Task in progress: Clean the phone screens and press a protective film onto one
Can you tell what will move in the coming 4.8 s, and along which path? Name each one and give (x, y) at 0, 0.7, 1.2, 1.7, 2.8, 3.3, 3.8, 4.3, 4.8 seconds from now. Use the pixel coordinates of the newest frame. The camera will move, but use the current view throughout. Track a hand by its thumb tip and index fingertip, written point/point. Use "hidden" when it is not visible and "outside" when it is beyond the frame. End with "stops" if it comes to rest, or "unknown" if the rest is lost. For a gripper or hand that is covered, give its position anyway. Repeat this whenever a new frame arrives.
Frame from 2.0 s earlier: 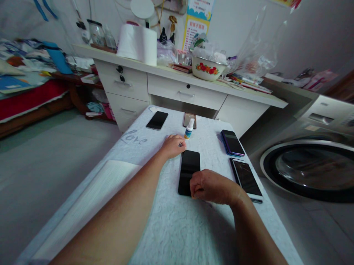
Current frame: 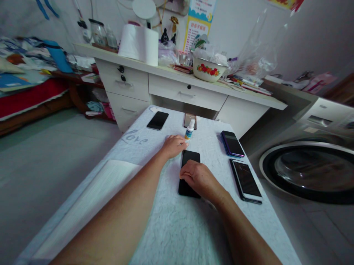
right hand: (184, 175)/(180, 179) (182, 181)/(179, 186) (185, 166)/(181, 168) (183, 169)/(180, 173) (183, 169)/(180, 172) (188, 166)/(184, 169) (186, 182)/(182, 187) (189, 192)/(184, 199) (189, 178)/(185, 182)

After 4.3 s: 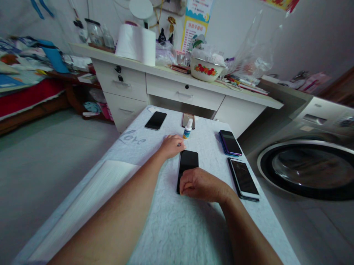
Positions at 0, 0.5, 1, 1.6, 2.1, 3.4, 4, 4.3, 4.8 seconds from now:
right hand: (187, 191)/(182, 198) (187, 177)/(183, 181) (189, 166)/(185, 168) (190, 176)/(187, 179) (191, 190)/(187, 194) (192, 169)/(188, 172) (189, 178)/(187, 180) (189, 181)/(186, 184) (190, 182)/(186, 185)

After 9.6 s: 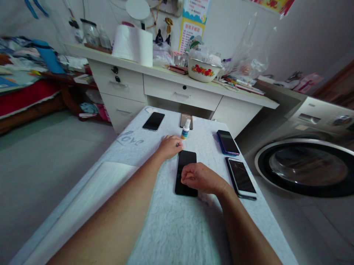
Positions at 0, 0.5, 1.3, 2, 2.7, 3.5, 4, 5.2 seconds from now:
right hand: (187, 183)/(184, 184) (185, 180)/(183, 182) (189, 172)/(184, 174) (187, 186)/(183, 189) (186, 175)/(182, 179) (184, 166)/(181, 170) (181, 185)/(175, 191) (180, 159)/(177, 161)

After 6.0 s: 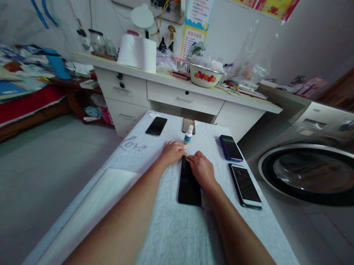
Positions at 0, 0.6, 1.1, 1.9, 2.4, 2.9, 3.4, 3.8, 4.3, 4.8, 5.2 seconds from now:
left hand: (185, 150)/(185, 155) (186, 152)/(183, 156) (185, 151)/(182, 154) (180, 153)/(180, 157) (174, 203)/(173, 201) (174, 204)/(176, 201) (186, 203)/(183, 197) (187, 194)/(182, 183) (184, 188)/(187, 183) (183, 191)/(186, 189) (185, 191)/(186, 191)
right hand: (188, 159)/(186, 160) (196, 160)/(193, 162) (196, 162)/(192, 162) (197, 173)/(194, 177) (199, 176)/(194, 174) (199, 177)/(194, 176) (200, 179)/(194, 176) (197, 178)/(192, 178) (208, 169)/(202, 163) (207, 173)/(199, 168) (206, 174)/(198, 168)

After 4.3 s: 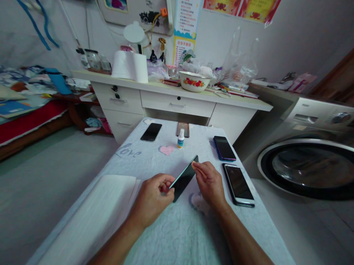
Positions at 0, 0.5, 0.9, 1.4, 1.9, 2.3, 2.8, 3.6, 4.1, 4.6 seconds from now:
left hand: (173, 190)/(176, 185) (173, 193)/(176, 191) (174, 192)/(175, 193) (176, 185)/(177, 184) (173, 184)/(173, 187) (176, 184)/(175, 186) (176, 184)/(176, 187) (173, 184)/(175, 186) (173, 184)/(175, 186) (172, 184)/(172, 187)
right hand: (196, 170)/(191, 165) (195, 174)/(187, 169) (194, 175)/(187, 170) (192, 174)/(185, 169) (179, 184)/(172, 177) (191, 176)/(183, 170) (208, 164)/(203, 160) (194, 173)/(187, 168) (188, 178)/(182, 172) (181, 182)/(174, 177)

